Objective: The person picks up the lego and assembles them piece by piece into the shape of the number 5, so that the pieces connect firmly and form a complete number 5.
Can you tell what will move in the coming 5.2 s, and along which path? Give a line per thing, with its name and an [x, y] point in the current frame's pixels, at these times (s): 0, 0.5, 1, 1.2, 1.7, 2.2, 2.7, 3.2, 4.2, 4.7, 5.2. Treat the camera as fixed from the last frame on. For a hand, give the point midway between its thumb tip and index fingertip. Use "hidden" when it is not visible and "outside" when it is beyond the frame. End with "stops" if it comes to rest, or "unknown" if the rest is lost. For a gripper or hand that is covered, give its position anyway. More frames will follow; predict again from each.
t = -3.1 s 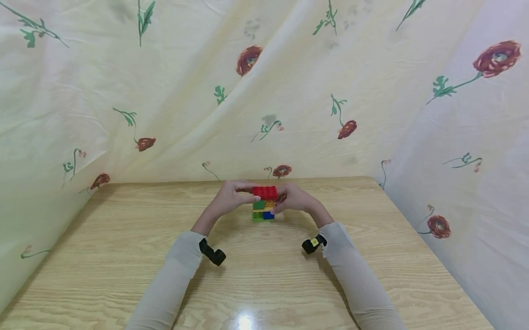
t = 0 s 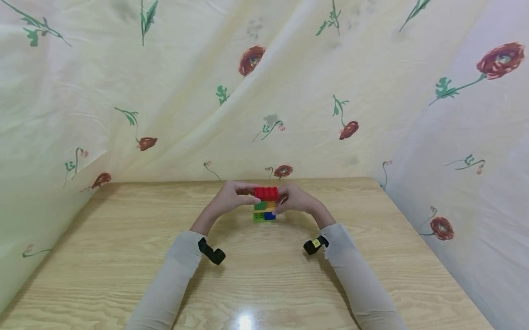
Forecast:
multicolored lego number 5: [265, 205] [265, 205] [265, 205] [265, 205] [264, 204] [263, 202] [263, 198] [261, 196] [256, 202] stops
left hand: [269, 194] [269, 194] [269, 192] [269, 191] [268, 191] [266, 187] [263, 181] [260, 178] [255, 183] stops
right hand: [279, 208] [278, 207] [278, 206] [278, 205] [277, 205] [278, 202] [279, 198] [278, 196] [272, 201] stops

